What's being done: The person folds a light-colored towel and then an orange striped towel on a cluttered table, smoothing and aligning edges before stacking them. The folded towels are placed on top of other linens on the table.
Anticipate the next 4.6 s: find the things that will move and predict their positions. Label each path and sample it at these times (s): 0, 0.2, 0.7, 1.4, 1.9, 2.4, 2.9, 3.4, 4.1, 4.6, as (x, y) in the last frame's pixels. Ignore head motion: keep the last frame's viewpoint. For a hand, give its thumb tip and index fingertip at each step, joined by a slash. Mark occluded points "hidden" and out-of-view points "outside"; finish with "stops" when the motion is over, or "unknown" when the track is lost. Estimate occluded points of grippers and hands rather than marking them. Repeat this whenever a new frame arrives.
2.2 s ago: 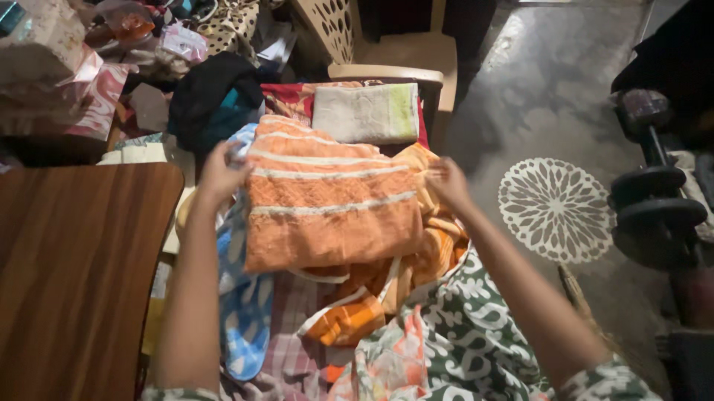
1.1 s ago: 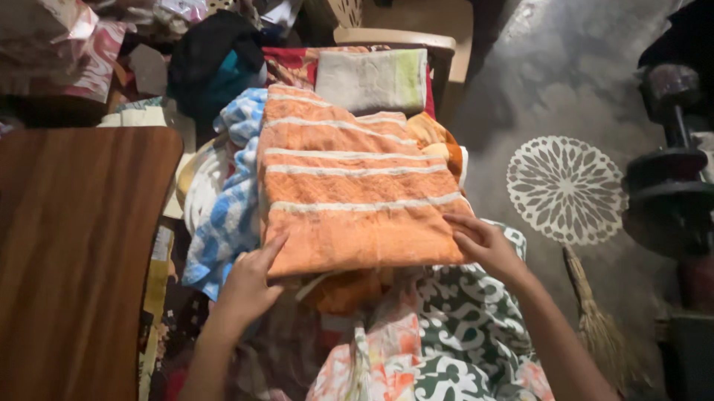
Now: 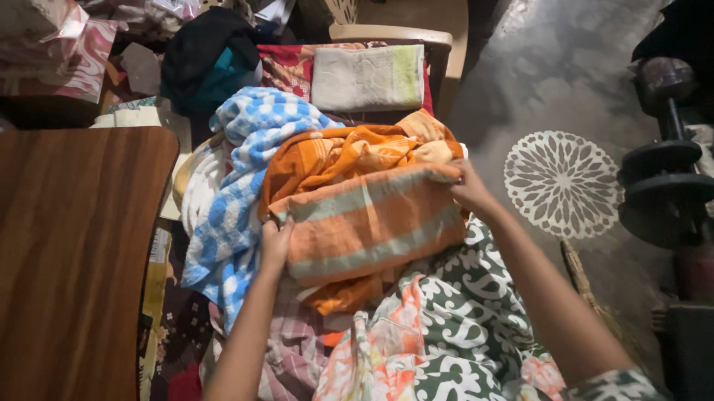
orange towel with pale stripes: (370, 223) (369, 224) (369, 231) (363, 191) (367, 152) (372, 53) (363, 71) stops
left hand: (291, 218)/(291, 226) (297, 226)/(288, 242) (315, 243)/(313, 238) (307, 189)/(312, 170) (325, 144)/(323, 131) (311, 70)/(303, 52) (330, 92)/(324, 72) (341, 98)/(327, 78) (339, 96)/(326, 76) (330, 96)/(318, 77)
right hand: (445, 187)/(441, 168) (429, 183)/(437, 174) (427, 213)/(430, 210) (431, 172)/(437, 159) (425, 157)/(438, 143) (429, 64)/(440, 45) (386, 94)/(385, 65) (373, 99)/(377, 73) (372, 101)/(376, 76) (358, 140)/(368, 118)

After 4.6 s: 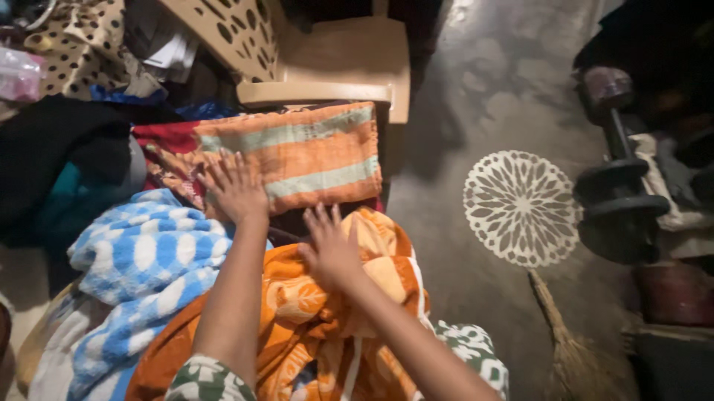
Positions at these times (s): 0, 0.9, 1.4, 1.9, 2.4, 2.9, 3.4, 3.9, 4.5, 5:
bright orange leaf-patterned towel: (307, 312) (307, 312) (307, 312) (307, 312) (307, 312) (315, 325) (302, 372) (228, 380) (237, 366) outside
left hand: (260, 173)/(238, 150) (312, 290)/(298, 263) (337, 325)/(319, 297) (338, 326)/(321, 297) (355, 328)/(323, 288) (332, 314)/(314, 291) (302, 348)/(291, 338) outside (381, 386)/(374, 338) outside
right hand: (304, 245)/(314, 211) (344, 314)/(336, 283) (355, 339)/(355, 311) (362, 366)/(362, 334) (364, 363)/(366, 331) (387, 352)/(413, 325) (372, 369)/(404, 332) (362, 379)/(388, 333) (374, 391)/(370, 372) (374, 384)/(377, 378)

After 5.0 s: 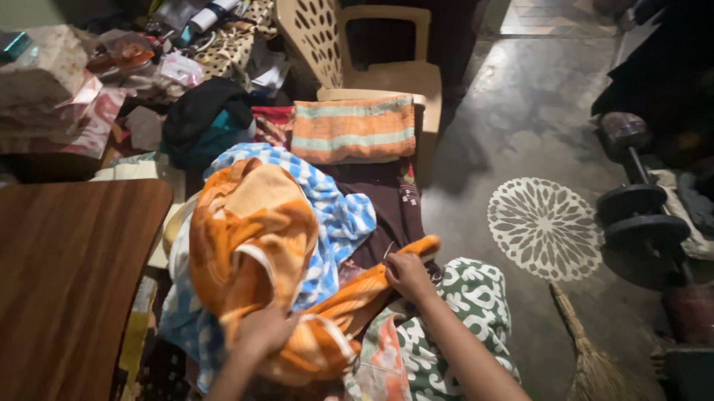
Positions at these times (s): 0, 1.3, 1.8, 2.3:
bright orange leaf-patterned towel: (273, 267) (259, 360) (269, 365) (269, 365)
blue and white checked towel: (329, 223) (271, 234) (244, 242) (249, 231)
left hand: (300, 309)/(286, 318) (175, 304)/(144, 288) (282, 259)/(280, 225) (267, 220)/(263, 200)
right hand: (387, 268)/(389, 265) (388, 288)/(391, 282) (378, 282)/(369, 258) (368, 292)/(356, 262)

